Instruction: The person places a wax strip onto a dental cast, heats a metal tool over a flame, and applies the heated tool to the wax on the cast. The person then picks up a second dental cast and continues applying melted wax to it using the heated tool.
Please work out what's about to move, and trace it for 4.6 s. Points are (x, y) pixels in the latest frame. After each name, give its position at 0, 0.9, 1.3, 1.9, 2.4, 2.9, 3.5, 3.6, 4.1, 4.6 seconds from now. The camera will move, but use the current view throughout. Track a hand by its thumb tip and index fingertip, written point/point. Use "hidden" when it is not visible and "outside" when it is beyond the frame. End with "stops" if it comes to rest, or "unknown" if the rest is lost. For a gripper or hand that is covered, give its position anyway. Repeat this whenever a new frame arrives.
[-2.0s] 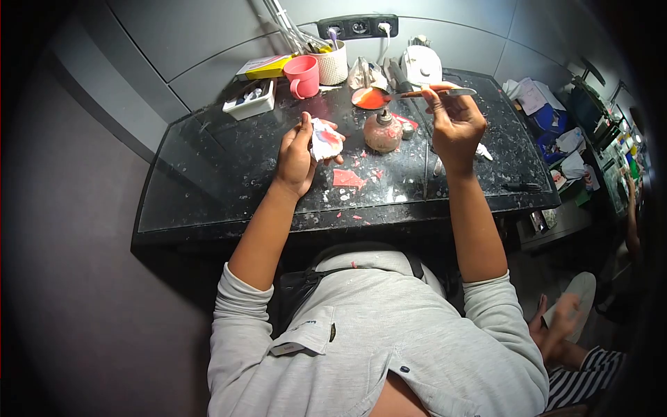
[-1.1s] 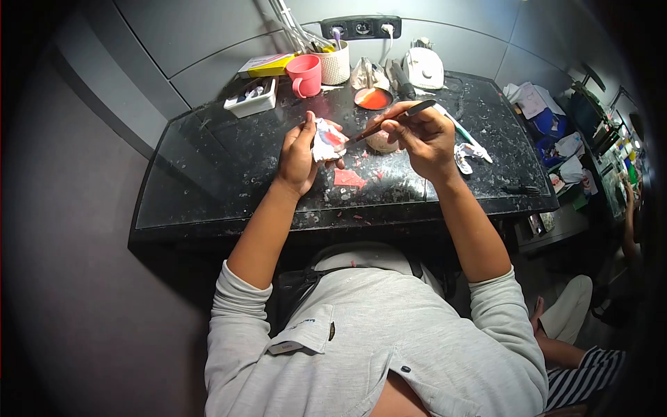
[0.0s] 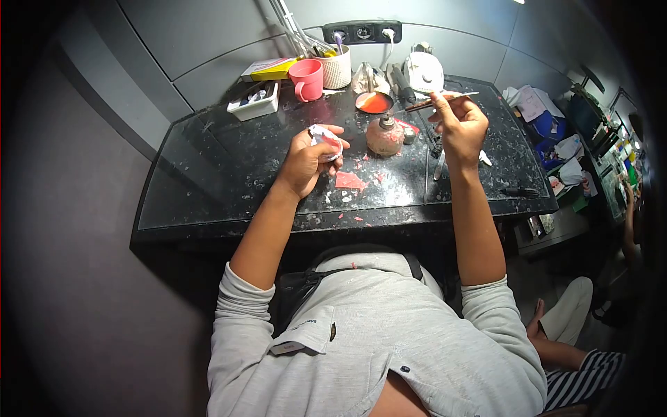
white dental cast with pink wax: (326, 142) (324, 138) (326, 138) (338, 142) (335, 138) (338, 130) (342, 133) (346, 136) (351, 143) (355, 145)
metal wax knife with wooden handle: (434, 102) (434, 101) (432, 99) (401, 121) (423, 106) (437, 100) (431, 99) (432, 99) (420, 106) (388, 120)
left hand: (333, 139)/(340, 129) (334, 141)/(337, 123) (331, 150)/(329, 112) (343, 162)/(344, 115) (346, 149)/(341, 122) (325, 123)/(333, 110) (342, 144)/(344, 114) (346, 149)/(346, 117) (367, 167)/(349, 126) (368, 169)/(351, 128)
right hand: (434, 91)/(435, 95) (436, 91)/(437, 95) (434, 92)/(437, 91) (402, 118)/(400, 109) (422, 99)/(423, 98) (436, 92)/(439, 94) (430, 93)/(433, 92) (432, 93)/(435, 92) (427, 96)/(427, 95) (396, 115)/(396, 106)

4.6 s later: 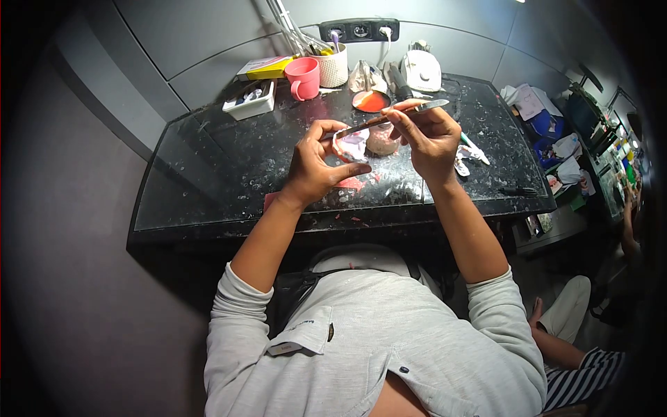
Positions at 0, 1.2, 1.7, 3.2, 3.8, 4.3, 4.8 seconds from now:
white dental cast with pink wax: (352, 145) (345, 144) (343, 144) (351, 149) (349, 148) (335, 141) (338, 146)
metal wax knife with wooden handle: (386, 119) (377, 129) (377, 129) (389, 123) (390, 123) (438, 103) (386, 125)
left hand: (365, 169)/(348, 127) (362, 162)/(341, 126) (364, 161)/(338, 124) (352, 163)/(345, 118) (353, 164)/(344, 117) (361, 159)/(340, 120) (363, 163)/(339, 125)
right hand: (393, 114)/(394, 105) (380, 128)/(382, 120) (374, 129)/(380, 122) (390, 123)/(391, 113) (392, 127)/(389, 115) (440, 91)/(439, 98) (391, 118)/(388, 112)

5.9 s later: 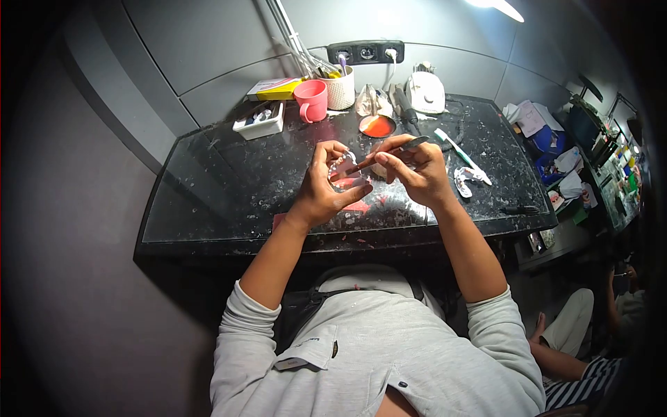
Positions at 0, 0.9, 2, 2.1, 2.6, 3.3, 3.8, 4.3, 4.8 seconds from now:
white dental cast with pink wax: (343, 167) (347, 171) (335, 145) (338, 146) (344, 150) stops
metal wax knife with wooden handle: (381, 157) (382, 155) (439, 129) (443, 131) (402, 145) (428, 128) (434, 127) (406, 141) (400, 146)
left hand: (370, 186)/(345, 149) (369, 189)/(350, 149) (331, 149)/(328, 126) (337, 152)/(333, 127) (343, 156)/(338, 133) stops
right hand: (380, 153)/(381, 151) (384, 148)/(383, 144) (439, 118)/(438, 122) (443, 119)/(442, 122) (398, 142)/(398, 138) (428, 124)/(427, 123) (435, 119)/(435, 120) (400, 138)/(402, 137) (399, 140)/(400, 139)

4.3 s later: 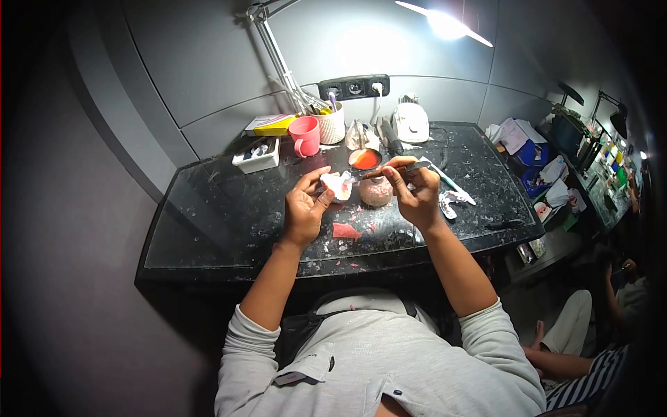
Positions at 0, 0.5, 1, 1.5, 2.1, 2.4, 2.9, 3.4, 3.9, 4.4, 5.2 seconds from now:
metal wax knife with wooden handle: (390, 171) (385, 176) (400, 167) (417, 155) (390, 176) (388, 175) (385, 178) (387, 178) (413, 156) (388, 176) (422, 159)
left hand: (334, 186)/(330, 165) (334, 187)/(330, 165) (333, 186)/(329, 165) (336, 190)/(330, 171) (335, 190)/(328, 172) (335, 190)/(326, 171) (337, 191)/(331, 173) (336, 190)/(329, 172) (341, 198)/(325, 181) unknown
right hand: (384, 169)/(387, 167) (383, 170)/(384, 169) (400, 160)/(400, 161) (417, 149)/(417, 150) (386, 172)/(387, 168) (387, 172)/(388, 168) (379, 175)/(381, 171) (385, 174)/(386, 171) (415, 149)/(416, 150) (387, 173)/(386, 168) (424, 147)/(422, 151)

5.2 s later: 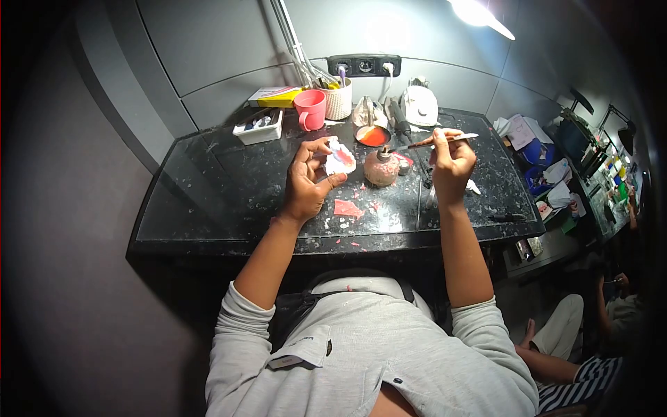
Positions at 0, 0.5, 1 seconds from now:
metal wax knife with wooden handle: (432, 141) (432, 136) (409, 145)
right hand: (436, 129)/(433, 133) (436, 128)/(434, 129) (413, 139)/(412, 136)

